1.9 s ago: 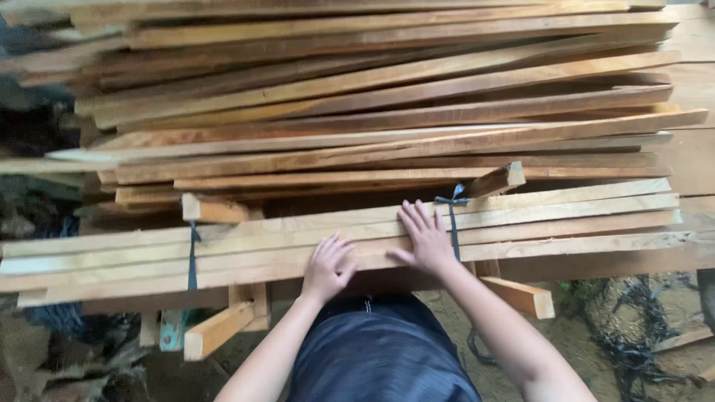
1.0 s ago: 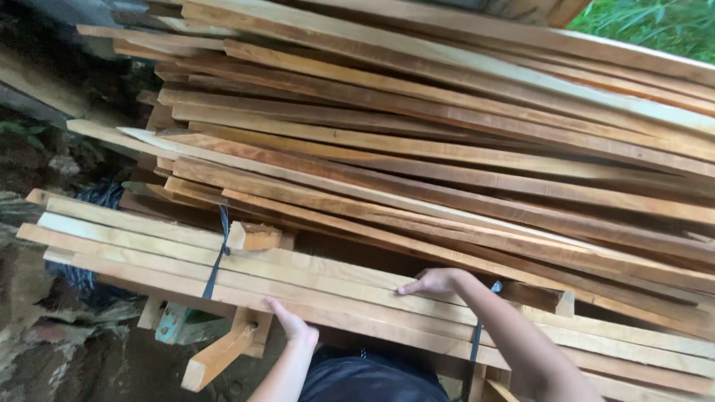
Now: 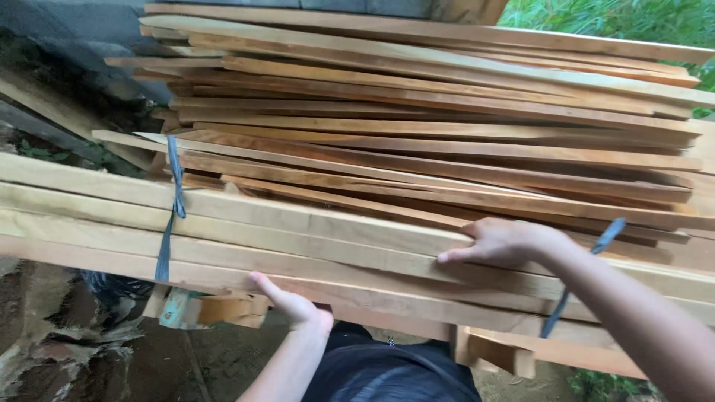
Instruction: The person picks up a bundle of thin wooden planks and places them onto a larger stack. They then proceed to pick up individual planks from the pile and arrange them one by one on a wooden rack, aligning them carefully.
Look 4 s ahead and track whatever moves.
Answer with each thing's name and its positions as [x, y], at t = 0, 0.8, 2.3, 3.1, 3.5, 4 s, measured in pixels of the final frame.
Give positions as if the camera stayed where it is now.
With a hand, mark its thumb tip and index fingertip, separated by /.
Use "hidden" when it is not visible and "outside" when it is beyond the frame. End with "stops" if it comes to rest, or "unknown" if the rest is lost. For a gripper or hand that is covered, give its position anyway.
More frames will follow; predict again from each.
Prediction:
tied bundle of thin wooden planks: [363, 262] [604, 334] [671, 293] [660, 289] [661, 277] [666, 297]
left hand: [252, 278]/[269, 281] [538, 324]/[497, 307] [699, 225]/[648, 238] [693, 241]/[646, 227] [679, 269]/[646, 252] [666, 252]/[634, 235]
right hand: [441, 262]/[471, 257] outside/[712, 341] [714, 350]/[681, 363] [697, 342]/[701, 346] [697, 336]/[692, 343] [703, 312]/outside

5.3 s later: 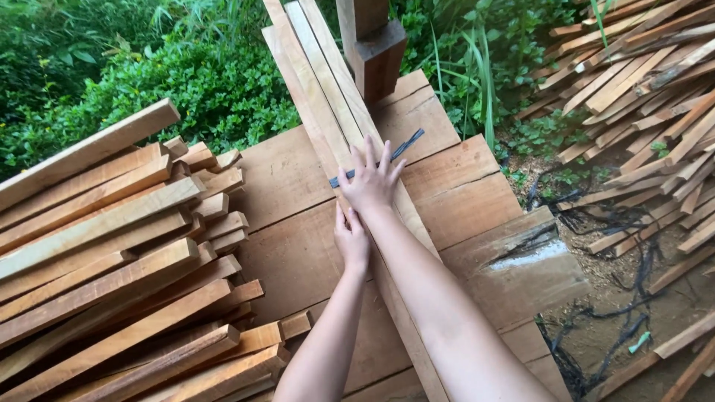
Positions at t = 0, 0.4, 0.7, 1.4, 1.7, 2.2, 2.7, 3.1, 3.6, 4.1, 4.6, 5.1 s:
tied bundle of thin wooden planks: [404, 279] [404, 279] [404, 279] [404, 279] [404, 279] [404, 279] [455, 278] [470, 314] outside stops
left hand: [352, 210]/[338, 200] [363, 215]/[347, 188] [382, 219]/[374, 196] [465, 351]/[452, 320] [485, 376]/[472, 344] outside outside/[454, 385] outside/[453, 395] outside outside outside outside
right hand: [342, 172]/[353, 148] [347, 174]/[356, 147] [386, 223]/[413, 194] [474, 359]/[495, 333] [495, 394]/[524, 369] outside outside outside outside outside outside outside

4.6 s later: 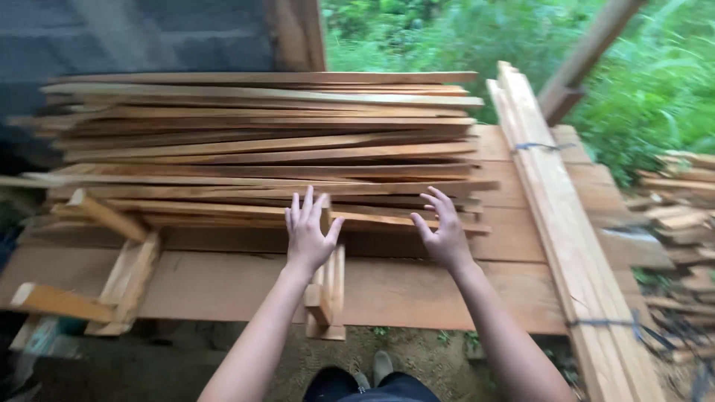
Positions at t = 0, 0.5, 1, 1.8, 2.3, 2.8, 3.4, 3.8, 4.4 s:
thin wooden plank with a split end: [274, 189] [274, 189] [274, 189] [274, 189] [271, 212] [216, 189] [210, 257] [239, 262] [227, 301]
left hand: [343, 220]/[325, 196] [237, 224]/[228, 205] [174, 225]/[171, 207] [195, 238]/[195, 225] [203, 223]/[202, 205] [160, 208]/[153, 179] [183, 271]/[189, 262] [207, 276]/[212, 264] [191, 306]/[194, 296]
right hand: [412, 216]/[421, 195] [286, 199]/[290, 181] [205, 215]/[209, 199] [252, 226]/[259, 216] [286, 222]/[286, 203] [232, 198]/[231, 178] [230, 269]/[238, 256] [251, 273]/[257, 259] [242, 312]/[250, 300]

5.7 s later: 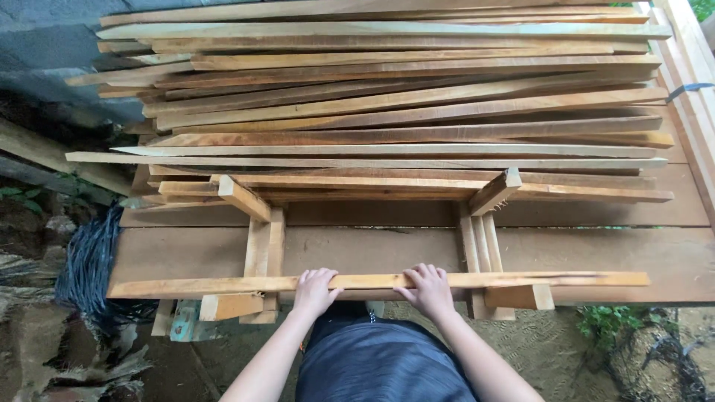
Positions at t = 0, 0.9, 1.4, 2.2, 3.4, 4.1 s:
thin orange-brown wooden plank: [433, 183] [433, 183] [425, 176] [367, 139] [370, 234] [371, 269]
left hand: [339, 292]/[335, 274] [340, 264]/[337, 263] [336, 200]/[332, 182] [350, 167]/[346, 145] [338, 248]/[336, 231] [343, 299]/[338, 265]
right hand: [399, 290]/[405, 273] [408, 251]/[411, 243] [432, 194]/[436, 185] [376, 157]/[382, 146] [392, 248]/[403, 233] [389, 301]/[392, 261]

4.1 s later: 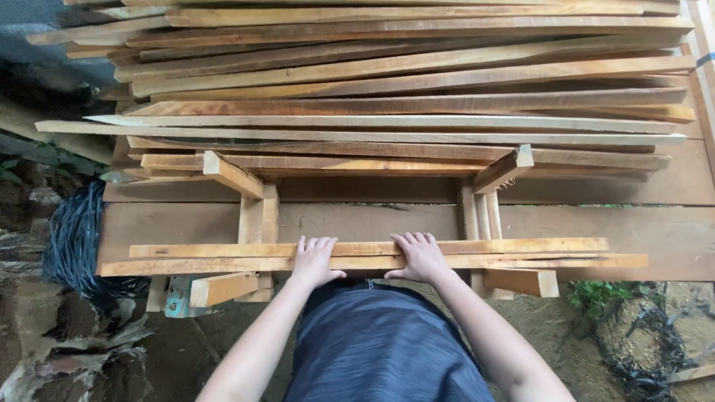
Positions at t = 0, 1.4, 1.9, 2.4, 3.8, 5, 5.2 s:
thin wooden plank with a split end: [374, 264] [374, 217] [374, 217] [374, 217] [377, 243] stops
left hand: [342, 276]/[336, 240] [343, 271]/[337, 259] [352, 272]/[340, 255] [345, 269]/[345, 256] [346, 266]/[337, 237] [346, 263]/[338, 244] [347, 266]/[337, 243]
right hand: [388, 278]/[392, 237] [388, 271]/[400, 262] [389, 264]/[398, 250] [393, 267]/[399, 252] [383, 253]/[392, 239] stops

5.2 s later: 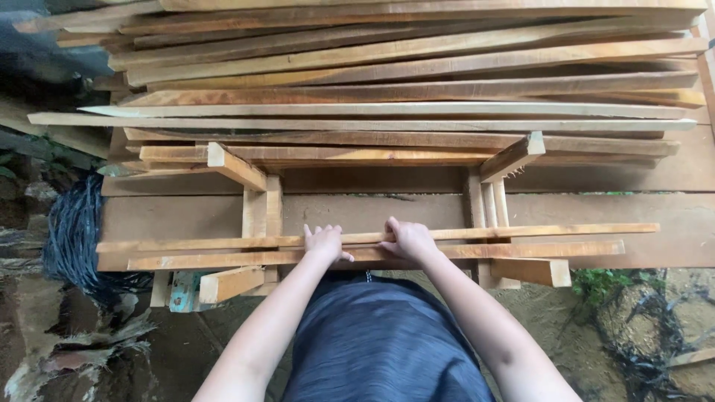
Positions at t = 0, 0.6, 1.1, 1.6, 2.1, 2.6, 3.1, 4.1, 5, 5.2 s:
thin brown wooden plank: [382, 155] [382, 155] [382, 155] [382, 155] [379, 159] [372, 157] [380, 121] [379, 201] [375, 232] [376, 229]
left hand: [349, 260]/[339, 237] [349, 254]/[340, 230] [349, 256]/[338, 234] [343, 183]/[335, 156] [325, 173]/[324, 154] [320, 171]/[323, 153] [309, 128]/[311, 110] [338, 217]/[339, 200] [356, 271]/[353, 250] [353, 267]/[354, 246]
right hand: [383, 247]/[390, 233] [376, 247]/[386, 229] [368, 254]/[384, 234] [410, 174]/[424, 143] [419, 171]/[420, 153] [425, 168]/[429, 147] [435, 129]/[435, 112] [396, 212]/[396, 194] [385, 239]/[393, 225] [381, 234]/[389, 226]

